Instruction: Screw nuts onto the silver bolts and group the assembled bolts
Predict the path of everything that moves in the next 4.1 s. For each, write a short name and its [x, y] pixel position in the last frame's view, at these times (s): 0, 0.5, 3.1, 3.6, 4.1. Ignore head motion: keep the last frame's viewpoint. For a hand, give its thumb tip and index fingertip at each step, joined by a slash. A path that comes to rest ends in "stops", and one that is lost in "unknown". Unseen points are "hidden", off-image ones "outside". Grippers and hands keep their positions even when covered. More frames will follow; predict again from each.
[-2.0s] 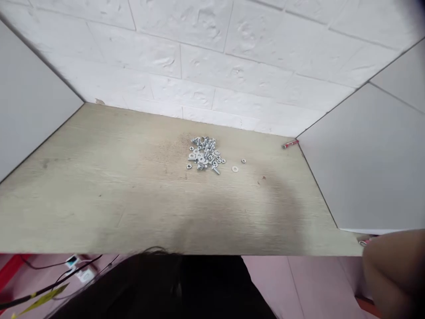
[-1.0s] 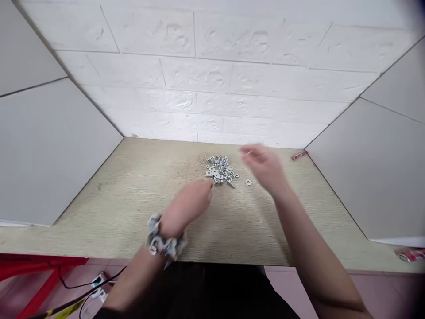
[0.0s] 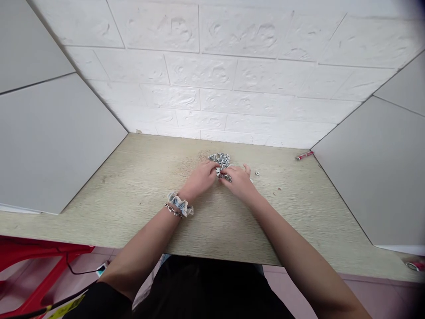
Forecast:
left hand: [216, 170]/[222, 169] [224, 174]/[227, 174] [218, 165]/[225, 169] stops

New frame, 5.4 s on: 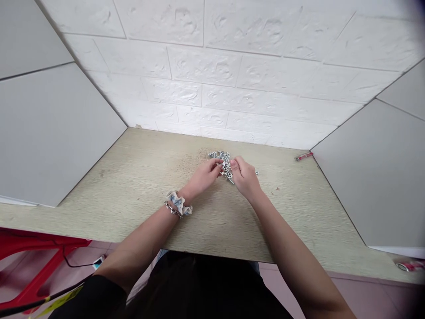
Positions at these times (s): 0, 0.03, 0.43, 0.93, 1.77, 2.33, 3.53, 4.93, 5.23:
silver hex nut: hidden hidden hidden [235, 169] [226, 165] [226, 167] stops
right hand: [231, 162]/[228, 168] [230, 163]/[227, 166] [230, 165]/[230, 176] [232, 165]/[233, 177] [228, 171]/[224, 164] [229, 170]/[227, 171] [225, 170]/[226, 176] [225, 172]/[226, 172] [226, 172]/[223, 170]

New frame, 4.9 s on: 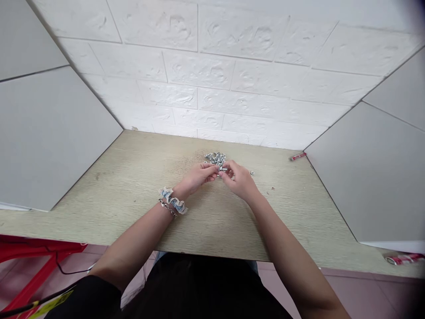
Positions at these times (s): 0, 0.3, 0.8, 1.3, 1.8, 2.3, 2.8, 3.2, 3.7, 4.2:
right hand: [221, 173]/[222, 173] [222, 173]/[219, 171] [223, 173]/[220, 169] [224, 169]/[229, 179] [224, 174]/[221, 170] [224, 169]/[228, 179] [224, 172]/[221, 168] [223, 172]/[222, 173] [222, 171]/[228, 180] [222, 175]/[220, 171]

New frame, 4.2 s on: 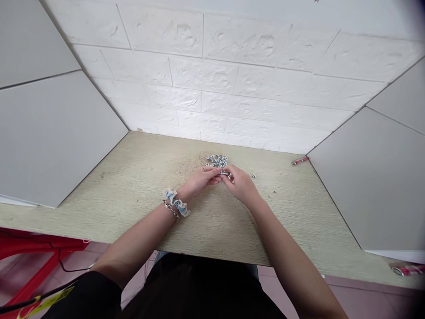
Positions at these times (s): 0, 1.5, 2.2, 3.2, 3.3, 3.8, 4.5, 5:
silver bolt: [224, 174] [267, 169] [271, 172] stops
silver flat washer: [222, 173] [266, 168] [270, 172] stops
silver hex nut: [224, 173] [267, 169] [271, 172] stops
silver bolt: hidden [227, 184] [227, 183] [245, 182] [245, 182] [232, 177] [227, 178] [222, 173]
silver flat washer: hidden [245, 183] hidden [245, 184] [245, 184] [231, 177] [227, 178] [222, 173]
left hand: [223, 169]/[224, 173] [216, 164]/[217, 164] [215, 169]/[219, 168] [218, 163]/[220, 167] [219, 164]/[220, 166] [225, 174]/[227, 173] [230, 173]/[232, 179] [224, 169]/[226, 172]
right hand: [223, 176]/[221, 173] [268, 168]/[269, 169] [227, 184]/[230, 186] [246, 184]/[247, 184] [245, 184]/[246, 184] [235, 175]/[234, 175] [227, 174]/[225, 177] [237, 173]/[233, 172]

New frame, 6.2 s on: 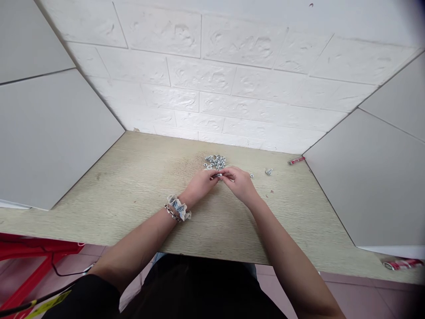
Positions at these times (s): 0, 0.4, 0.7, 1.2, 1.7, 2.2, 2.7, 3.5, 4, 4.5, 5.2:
left hand: [220, 178]/[224, 177] [219, 179]/[220, 183] [219, 179]/[221, 181] [221, 180]/[221, 185] [223, 181]/[221, 188] [220, 178]/[222, 180] [219, 178]/[220, 182] [220, 181]/[221, 179] stops
right hand: [223, 177]/[217, 174] [223, 177]/[215, 175] [221, 178]/[216, 176] [223, 173]/[225, 181] [226, 169]/[227, 180] [226, 175]/[220, 169] [225, 177]/[222, 172] [223, 180]/[217, 177] stops

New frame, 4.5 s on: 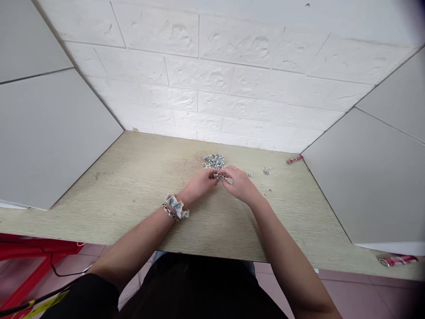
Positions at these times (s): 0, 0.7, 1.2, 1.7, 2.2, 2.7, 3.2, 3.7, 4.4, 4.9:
left hand: [218, 181]/[222, 179] [219, 181]/[223, 178] [220, 181]/[223, 178] [220, 181]/[223, 177] [221, 181]/[225, 176] [218, 182]/[223, 182] [219, 183]/[226, 180] [222, 182]/[226, 174] [224, 179]/[224, 169] [225, 185]/[227, 183]
right hand: [224, 180]/[217, 175] [222, 179]/[218, 177] [222, 179]/[217, 176] [223, 179]/[220, 176] [223, 179]/[217, 176] [222, 180]/[217, 179] [222, 180]/[226, 184] [221, 176]/[222, 182] [221, 170]/[219, 179] [261, 166]/[261, 174]

